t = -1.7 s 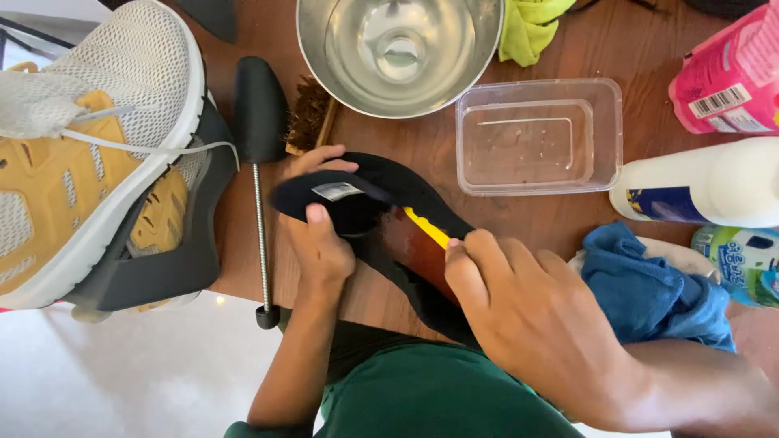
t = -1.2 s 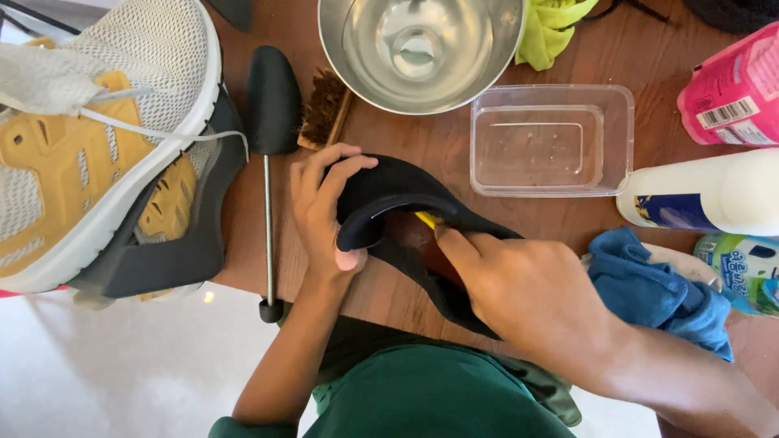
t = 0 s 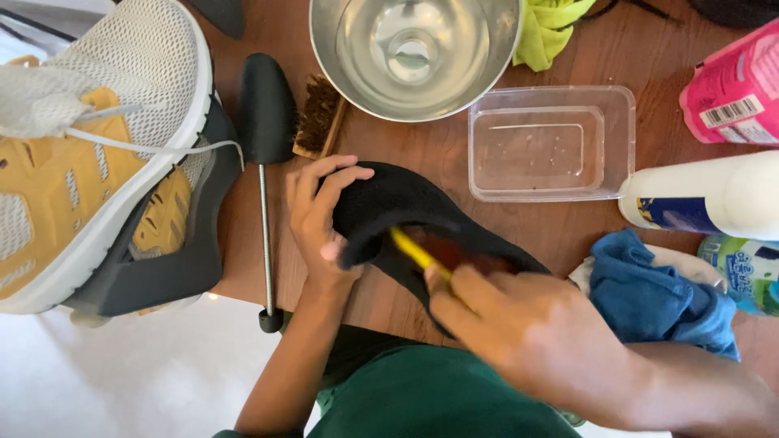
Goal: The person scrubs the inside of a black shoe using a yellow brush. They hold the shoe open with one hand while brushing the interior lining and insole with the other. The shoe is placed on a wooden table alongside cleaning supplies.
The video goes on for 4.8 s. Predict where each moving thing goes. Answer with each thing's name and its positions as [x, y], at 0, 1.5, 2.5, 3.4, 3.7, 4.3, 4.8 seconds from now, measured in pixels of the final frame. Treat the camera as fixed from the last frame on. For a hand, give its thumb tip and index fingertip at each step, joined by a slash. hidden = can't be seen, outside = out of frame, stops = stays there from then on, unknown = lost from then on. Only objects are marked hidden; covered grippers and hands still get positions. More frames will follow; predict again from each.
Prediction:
yellow brush: [420, 255] [436, 248] [425, 238] [424, 244] [411, 262] [467, 238] [469, 276]
left hand: [327, 253]/[370, 175] [407, 258]/[354, 179] [425, 314]/[344, 189] [424, 314]/[342, 193] [419, 320]/[338, 204] stops
right hand: [460, 292]/[434, 280] [481, 269]/[455, 255] [503, 257]/[461, 246] [510, 294]/[455, 250] [467, 308]/[431, 264] [573, 287]/[505, 233] [578, 314]/[499, 270]

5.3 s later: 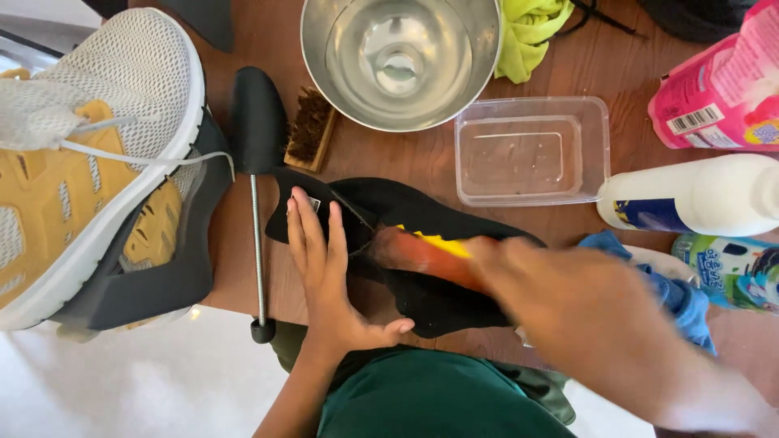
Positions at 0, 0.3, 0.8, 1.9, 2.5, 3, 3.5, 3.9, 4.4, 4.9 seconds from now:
yellow brush: [448, 247] [489, 250] [465, 280] [452, 287] [454, 258] [393, 258] [449, 274] [428, 292] [418, 278] [438, 279]
left hand: [415, 322]/[331, 208] [417, 324]/[331, 209] [410, 322]/[331, 205] [418, 330]/[341, 213] [415, 325]/[382, 236] [416, 340]/[366, 281] [425, 348]/[366, 277] [414, 297]/[358, 276] [413, 295]/[354, 273] [420, 300]/[357, 270]
right hand: [525, 286]/[481, 240] [599, 303]/[527, 242] [572, 320]/[506, 282] [511, 340]/[475, 287] [528, 293]/[492, 250] [436, 323]/[416, 264] [526, 297]/[482, 283] [496, 425]/[467, 315] [513, 312]/[442, 279] [542, 310]/[473, 273]

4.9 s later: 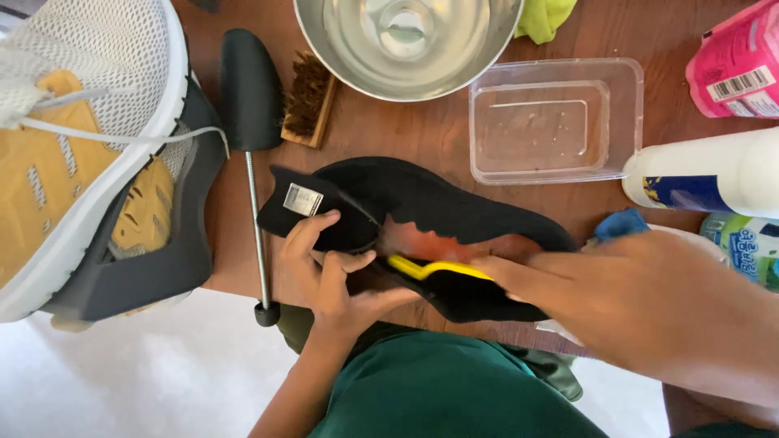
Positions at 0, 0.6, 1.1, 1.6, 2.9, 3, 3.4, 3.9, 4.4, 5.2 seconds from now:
black shoe: [428, 237] [423, 239] [421, 237] [430, 247] [430, 271] [430, 271] [433, 261] [443, 263] stops
yellow brush: [448, 268] [444, 265] [442, 253] [429, 262] [526, 275] [526, 289] [558, 306] [523, 296] [558, 313] [491, 293]
left hand: [430, 291]/[363, 259] [441, 281]/[386, 219] [415, 290]/[292, 263] [335, 260]/[357, 211] [403, 358]/[396, 320] [452, 363]/[436, 306] [412, 292]/[369, 276] [447, 321]/[420, 292] [415, 306]/[376, 281] [432, 320]/[396, 261]
right hand: [559, 302]/[487, 262] [484, 311]/[442, 260] [480, 275]/[489, 267] [494, 295]/[451, 266] [620, 315]/[563, 259] [608, 337]/[571, 276] [611, 385]/[616, 350] [554, 350]/[552, 339] [613, 335]/[586, 307] [583, 334]/[530, 289]

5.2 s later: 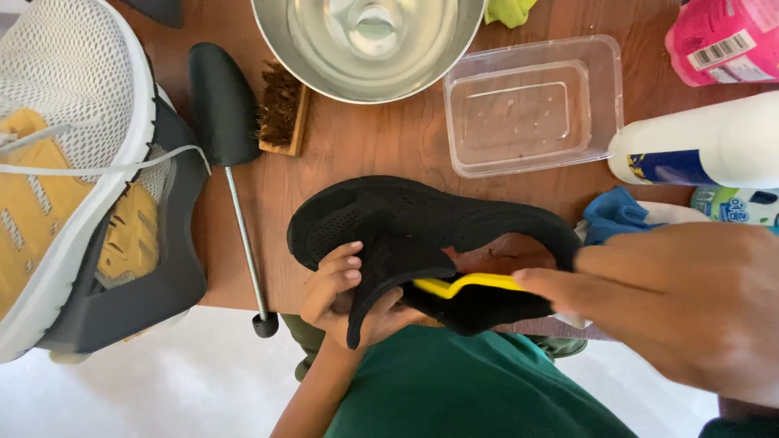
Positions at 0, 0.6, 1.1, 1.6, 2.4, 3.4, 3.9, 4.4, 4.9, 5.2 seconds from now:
black shoe: [432, 252] [435, 251] [439, 252] [439, 250] [439, 253] [443, 259] [455, 256] [451, 262] [452, 261] [457, 261]
yellow brush: [481, 280] [512, 262] [490, 302] [469, 291] [420, 264] [435, 275] [441, 279] [466, 286] [460, 290] [495, 285]
left hand: [432, 309]/[389, 254] [427, 326]/[360, 290] [434, 321]/[392, 291] [378, 276]/[352, 288] [342, 333]/[315, 228] [330, 249]/[355, 228] [317, 246]/[345, 229] [316, 254]/[344, 232] [315, 245]/[345, 232] [312, 245]/[345, 230]
right hand: [577, 313]/[521, 272] [606, 292]/[535, 256] outside/[530, 308] [588, 349]/[503, 308] [496, 290]/[453, 274] [472, 298]/[442, 285] [482, 303]/[435, 280] [510, 334]/[467, 281] [498, 305]/[468, 286] [534, 299]/[552, 291]

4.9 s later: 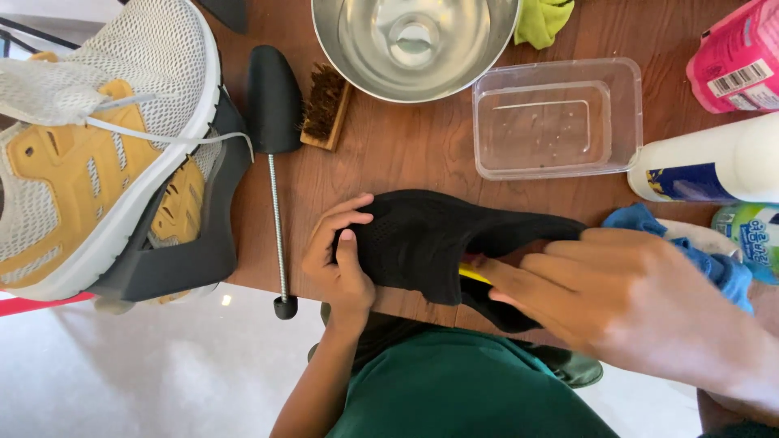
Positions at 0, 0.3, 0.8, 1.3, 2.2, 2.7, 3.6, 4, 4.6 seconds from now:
black shoe: [469, 252] [474, 251] [470, 252] [478, 258] [488, 276] [483, 256] [482, 256] [476, 257] [473, 259]
yellow brush: [475, 275] [508, 274] hidden hidden [576, 265] [517, 263] [502, 280] [486, 276] hidden
left hand: [345, 226]/[372, 219] [342, 225]/[372, 218] [349, 230]/[373, 218] [366, 244]/[390, 222] [421, 344]/[389, 247] [390, 273]/[387, 229] [417, 330]/[392, 224] [357, 244]/[383, 216] [353, 240]/[391, 210]
right hand: [510, 291]/[483, 271] [544, 288]/[562, 282] [511, 302]/[507, 300] [509, 300]/[519, 308] [644, 304]/[626, 266] [567, 291]/[552, 275] [582, 311]/[548, 297] [498, 297]/[516, 276] [529, 271]/[503, 268]

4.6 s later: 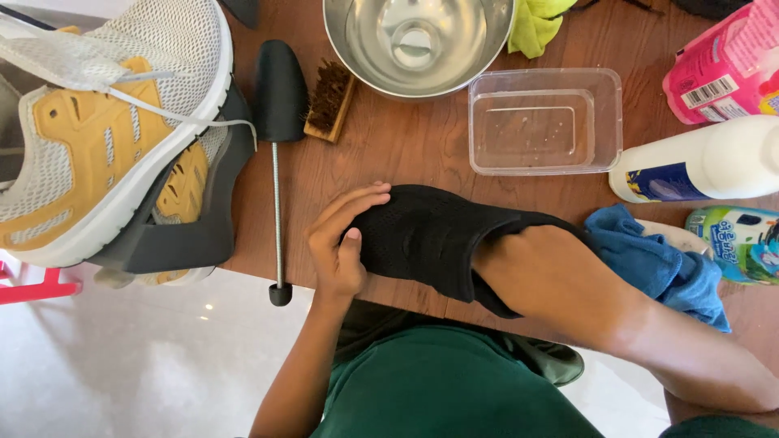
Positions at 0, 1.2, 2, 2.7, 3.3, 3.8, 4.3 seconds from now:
left hand: [354, 221]/[390, 197] [368, 215]/[390, 200] [365, 205]/[388, 195] [365, 205]/[386, 195] [366, 203]/[387, 195] [365, 204]/[387, 194] [393, 247]/[391, 220]
right hand: [517, 264]/[492, 262] [515, 275]/[519, 295] [494, 256]/[498, 287] [485, 254]/[496, 283] [483, 259]/[498, 287] [483, 252]/[493, 280] [489, 253]/[497, 282]

